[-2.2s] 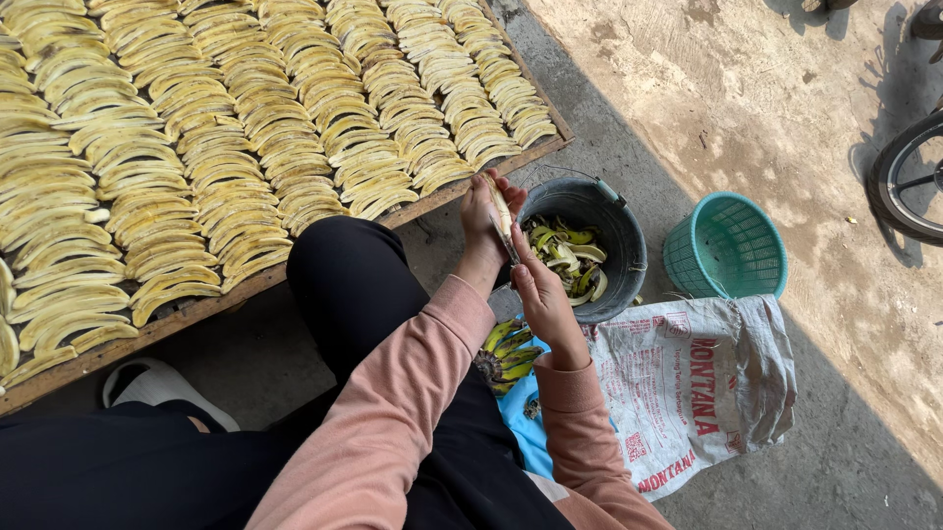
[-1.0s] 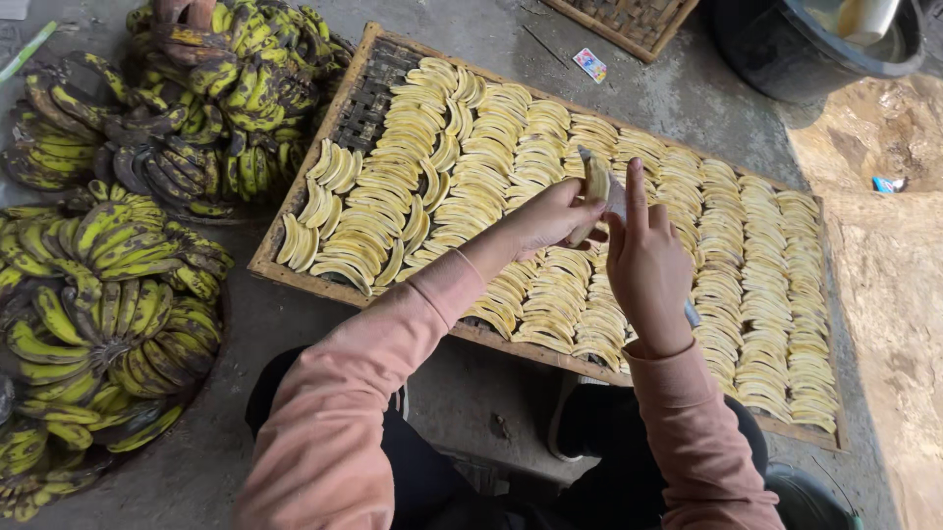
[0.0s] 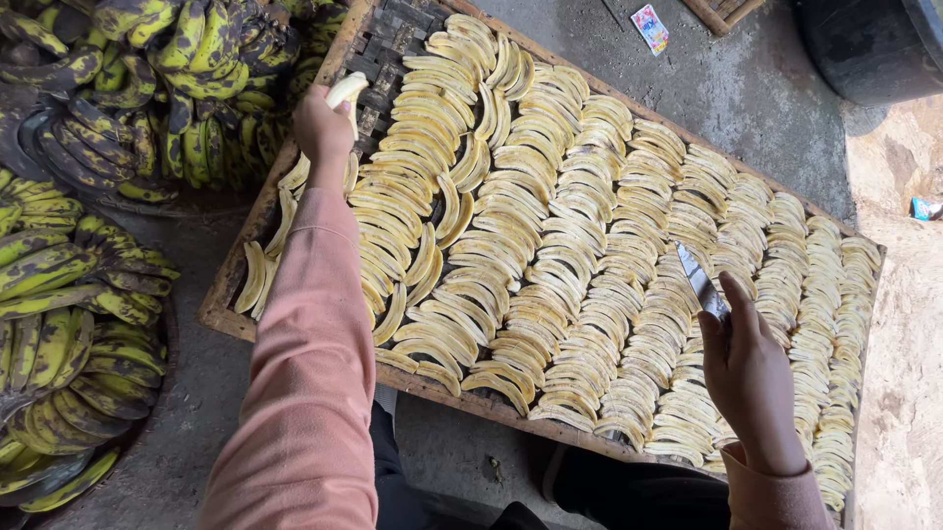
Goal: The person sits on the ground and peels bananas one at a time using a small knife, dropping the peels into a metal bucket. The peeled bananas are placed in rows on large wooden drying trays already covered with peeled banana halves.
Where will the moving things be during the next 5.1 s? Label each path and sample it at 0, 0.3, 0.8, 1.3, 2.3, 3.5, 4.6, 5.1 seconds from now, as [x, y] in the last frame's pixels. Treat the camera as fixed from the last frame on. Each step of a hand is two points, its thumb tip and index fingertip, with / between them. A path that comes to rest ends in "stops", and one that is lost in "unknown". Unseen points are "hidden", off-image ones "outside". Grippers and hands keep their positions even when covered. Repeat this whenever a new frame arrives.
small knife: [704, 287] [699, 290] [688, 295] [681, 296] [667, 300] [683, 310] outside outside
peeled banana: [346, 91] [337, 92] [346, 69] [340, 94] [338, 100] hidden hidden hidden
left hand: [346, 104]/[332, 94] [334, 93]/[319, 86] [355, 78]/[343, 57] [378, 128]/[359, 120] [343, 120]/[315, 104] [392, 105]/[391, 95] outside outside
right hand: [703, 317]/[726, 278] [700, 319]/[721, 282] [690, 323]/[712, 285] [684, 328]/[705, 286] [671, 331]/[690, 289] [683, 336]/[703, 293] outside outside

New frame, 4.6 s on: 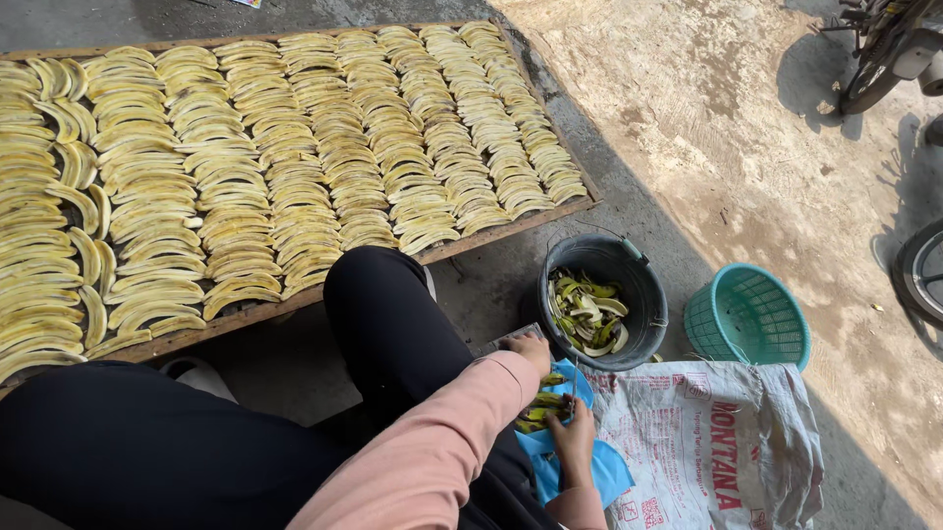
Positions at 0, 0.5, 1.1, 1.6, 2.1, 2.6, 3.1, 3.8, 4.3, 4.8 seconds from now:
small knife: [569, 405] [562, 379] [593, 352] [623, 327] [590, 280] [615, 297] [629, 270] [625, 278] [617, 277] [577, 278]
small banana: [551, 400] [550, 376] [568, 383] [594, 315] [573, 290] [592, 283] [558, 240] [586, 269] [577, 269] [549, 266]
left hand: [540, 367]/[539, 336] [531, 403]/[525, 371] [530, 400]/[519, 351] [584, 331]/[589, 306] [572, 283]/[578, 269] [582, 283]/[594, 267] [571, 249]/[572, 231] [589, 272]/[589, 256] [580, 270]/[575, 269] [568, 264]/[565, 275]
right hand: [546, 410]/[566, 390] [552, 380]/[561, 370] [593, 362]/[596, 365] [609, 317]/[613, 308] [589, 299]/[612, 275] [636, 283]/[604, 293] [616, 268]/[632, 260] [606, 269]/[596, 273] [600, 266]/[593, 270] [572, 281]/[576, 281]

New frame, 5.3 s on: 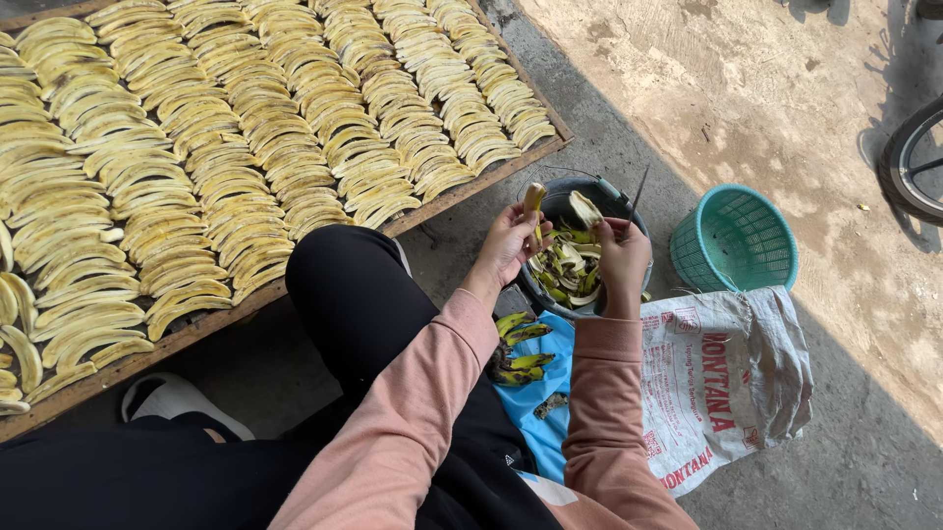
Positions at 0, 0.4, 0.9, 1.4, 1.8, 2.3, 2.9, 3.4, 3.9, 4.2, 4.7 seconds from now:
small knife: [634, 206] [597, 216] [616, 230] [507, 253] [495, 246] [507, 234] [335, 155] [139, 64] [228, 68] [226, 76] [214, 91]
small banana: [533, 206] [551, 218] [558, 234] [489, 218] [483, 216] [497, 218] [300, 160] outside outside outside hidden
left hand: [536, 216]/[534, 208] [551, 224]/[554, 217] [554, 235]/[548, 218] [461, 187]/[477, 185] [450, 178]/[465, 174] [469, 179]/[488, 181] [234, 124]/[268, 90] outside outside outside outside
right hand: [603, 219]/[602, 222] [566, 218]/[566, 216] [586, 226]/[579, 220] [515, 270]/[516, 229] [505, 270]/[503, 229] [508, 250]/[507, 210] [327, 173]/[308, 106] [166, 91]/outside [247, 95]/[230, 25] [247, 104]/[229, 36] [235, 118]/[215, 51]

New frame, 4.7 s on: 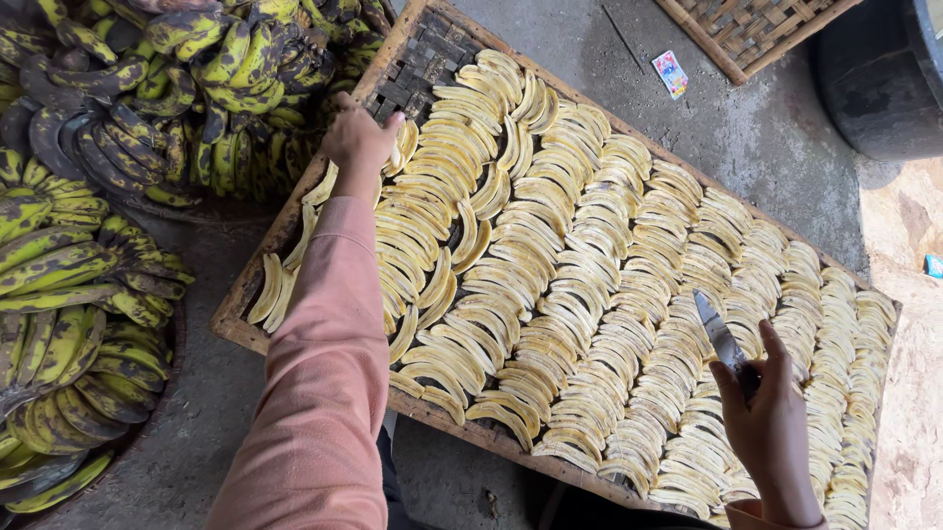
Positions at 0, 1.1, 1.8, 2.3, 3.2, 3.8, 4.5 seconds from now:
small knife: [722, 339] [711, 346] [704, 345] [782, 386] outside outside outside
small banana: hidden [346, 103] [365, 123] [377, 121] hidden hidden hidden
left hand: [394, 120]/[339, 104] [350, 84]/[342, 73] [353, 125]/[356, 117] [392, 128]/[363, 86] outside outside outside
right hand: [712, 370]/[767, 328] [702, 374]/[755, 330] [695, 375]/[747, 330] [767, 421]/[850, 384] outside outside outside

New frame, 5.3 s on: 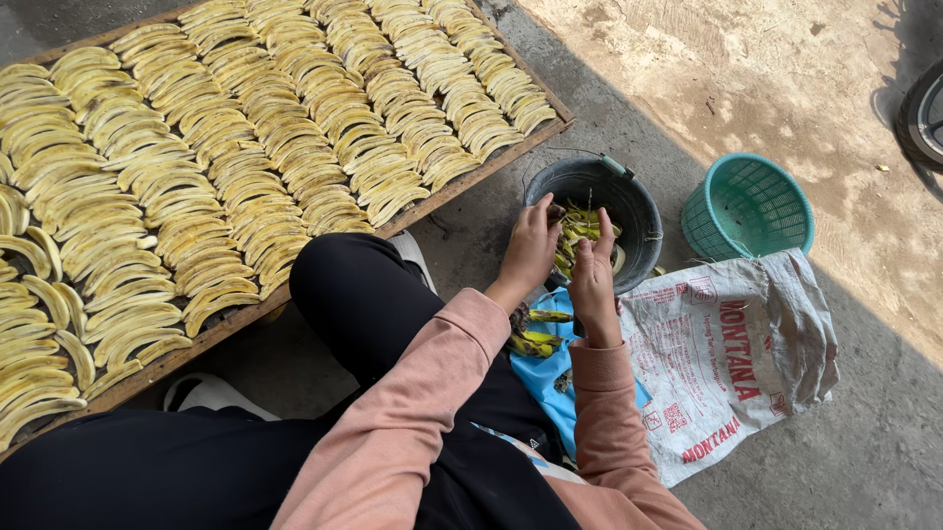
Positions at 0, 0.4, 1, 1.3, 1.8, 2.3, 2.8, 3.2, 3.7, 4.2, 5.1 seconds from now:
small knife: [553, 246] [564, 221] [600, 212] [596, 239] [586, 208] [670, 199] [605, 226] [581, 226] [589, 223] [573, 231] [536, 236]
small banana: [558, 218] [553, 224] [578, 228] [549, 194] [529, 198] [590, 223] [565, 238] [545, 218] [549, 224] [554, 211] [508, 199]
left hand: [562, 225]/[554, 196] [558, 218]/[556, 195] [566, 227]/[578, 206] [550, 193]/[549, 174] [542, 196]/[535, 191] [579, 226]/[588, 223] [559, 206]/[563, 209] [532, 192]/[542, 182] [551, 195]/[563, 180] [557, 197]/[569, 185] [488, 167]/[505, 155]
right hand: [585, 239]/[602, 211] [561, 238]/[597, 199] [606, 210]/[589, 214] [618, 212]/[591, 228] [554, 216]/[560, 198] [649, 205]/[652, 205] [583, 214]/[574, 217] [542, 237]/[552, 214] [557, 232]/[557, 225] [558, 236]/[560, 233] [547, 246]/[558, 209]

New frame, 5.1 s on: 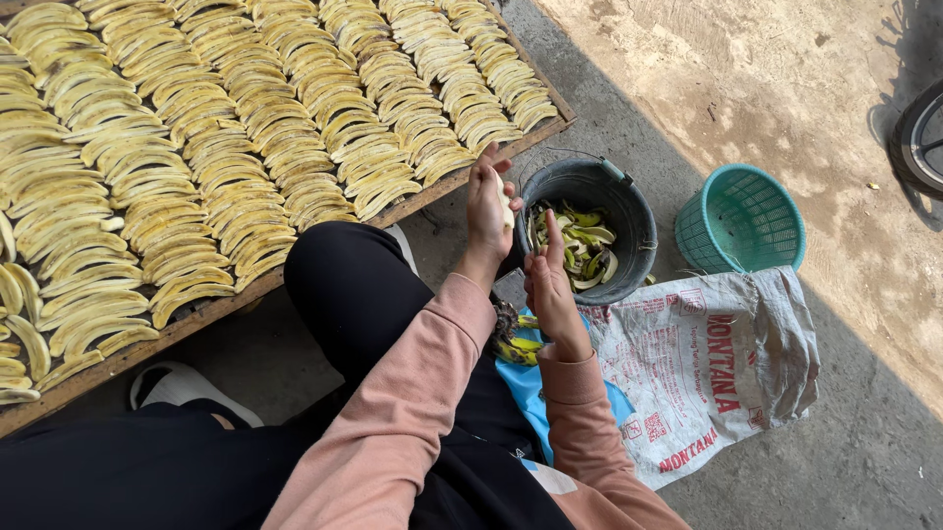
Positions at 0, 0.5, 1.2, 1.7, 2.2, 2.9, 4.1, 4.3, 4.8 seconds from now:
small knife: [529, 243] [495, 236] [380, 154] [265, 72] [250, 54] [309, 88] [302, 114] [299, 115] [307, 117]
small banana: [502, 200] [485, 199] [503, 205] [245, 132] outside outside outside outside outside
left hand: [483, 166]/[501, 155] [457, 165]/[477, 162] [479, 162]/[497, 168] [244, 102]/[258, 97] outside outside outside outside outside
right hand: [540, 254]/[553, 216] [507, 253]/[503, 214] [509, 220]/[509, 179] [283, 100]/[262, 15] [267, 80]/[249, 17] [325, 105]/[306, 44] [310, 127]/[297, 76] [307, 127]/[293, 74] [314, 128]/[301, 75]

